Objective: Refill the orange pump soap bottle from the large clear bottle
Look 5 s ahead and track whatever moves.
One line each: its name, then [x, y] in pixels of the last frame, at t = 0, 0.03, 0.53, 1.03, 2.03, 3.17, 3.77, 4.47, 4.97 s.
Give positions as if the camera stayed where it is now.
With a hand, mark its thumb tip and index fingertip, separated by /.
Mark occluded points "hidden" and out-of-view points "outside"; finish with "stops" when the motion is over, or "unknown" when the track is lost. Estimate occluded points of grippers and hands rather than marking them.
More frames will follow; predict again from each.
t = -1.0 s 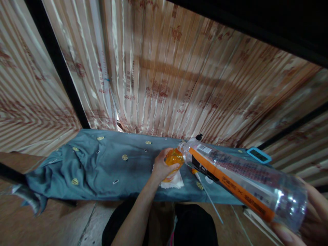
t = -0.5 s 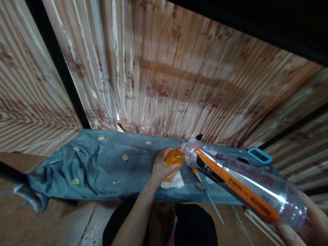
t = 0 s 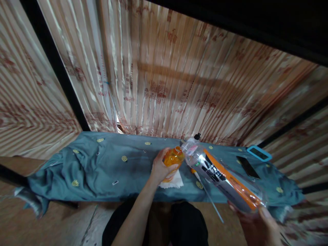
large clear plastic bottle with orange label: [223, 178] [221, 177] [207, 177] [158, 185] [140, 153] [141, 157] stops
orange pump head with white tube: [197, 176] [197, 176] [197, 176] [197, 176] [197, 176] [194, 170] [218, 178] [238, 135] [233, 116]
left hand: [176, 166]/[171, 150] [176, 166]/[171, 150] [176, 166]/[170, 149] [147, 191]/[146, 184] [147, 164]/[137, 154] unknown
right hand: [256, 203]/[241, 189] [255, 202]/[239, 190] [228, 197]/[216, 188] [180, 198]/[164, 196] [158, 205]/[149, 204] [191, 171]/[194, 168] [212, 176]/[213, 177] [240, 133]/[238, 135] [233, 116]/[232, 115]

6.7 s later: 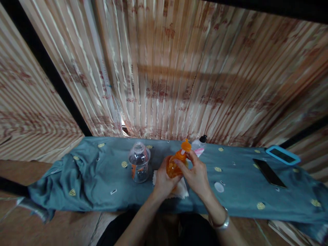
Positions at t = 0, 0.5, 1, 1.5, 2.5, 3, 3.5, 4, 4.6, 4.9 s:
left hand: [183, 173]/[175, 159] [182, 174]/[175, 158] [182, 174]/[175, 158] [182, 174]/[175, 158] [182, 174]/[175, 158] [182, 174]/[175, 158] [180, 174]/[174, 158] [182, 174]/[175, 159] [179, 182]/[172, 159] [178, 175]/[173, 161]
right hand: [175, 159]/[179, 155] [177, 162]/[175, 154] [174, 162]/[178, 156] [174, 164]/[179, 153] [177, 163]/[176, 154] [176, 162]/[174, 154] [173, 159]/[172, 153] [174, 158]/[177, 151] [183, 163]/[184, 152] [167, 170]/[181, 151]

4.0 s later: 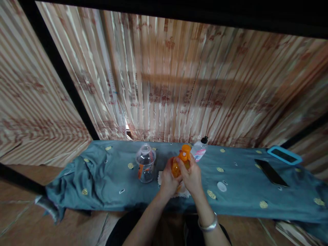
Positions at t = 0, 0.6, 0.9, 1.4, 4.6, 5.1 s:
white paper tissue: [179, 191] [179, 191] [179, 191] [179, 191] [192, 161] [191, 162]
left hand: [186, 173]/[179, 159] [183, 181]/[176, 160] [182, 175]/[177, 162] [184, 174]/[177, 161] [185, 178]/[174, 161] unknown
right hand: [178, 158]/[180, 152] [186, 162]/[187, 153] [171, 169]/[184, 152] [185, 180]/[188, 171] [188, 158]/[181, 160] [188, 155]/[181, 156]

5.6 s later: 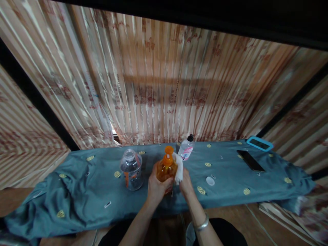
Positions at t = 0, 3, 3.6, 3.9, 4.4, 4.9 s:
orange soap bottle: [166, 172] [157, 175] [185, 178] [195, 175] [190, 158] [190, 156]
orange pump head with white tube: [168, 158] [160, 160] [190, 160] [203, 159] [197, 142] [197, 142]
white paper tissue: [178, 168] hidden [166, 186] stops
left hand: [172, 177]/[164, 162] [167, 177]/[149, 155] [190, 192]/[182, 159] [200, 190]/[192, 161] [182, 182]/[178, 164] [166, 181]/[167, 173]

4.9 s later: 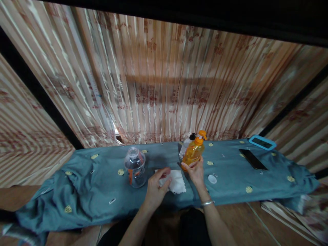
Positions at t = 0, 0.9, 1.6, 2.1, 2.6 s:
large clear plastic bottle with orange label: [135, 168] [135, 167] [144, 168] [141, 172] [140, 172]
round white bottle cap: [212, 179] [212, 179] [180, 177] [158, 168] [155, 168]
left hand: [169, 178]/[170, 171] [144, 168]/[126, 155] [149, 175]/[141, 159] [144, 178]/[144, 161] [145, 178]/[144, 161]
right hand: [186, 161]/[197, 155] [170, 188]/[174, 173] [178, 180]/[180, 170] [161, 173]/[160, 161] [156, 171]/[159, 168]

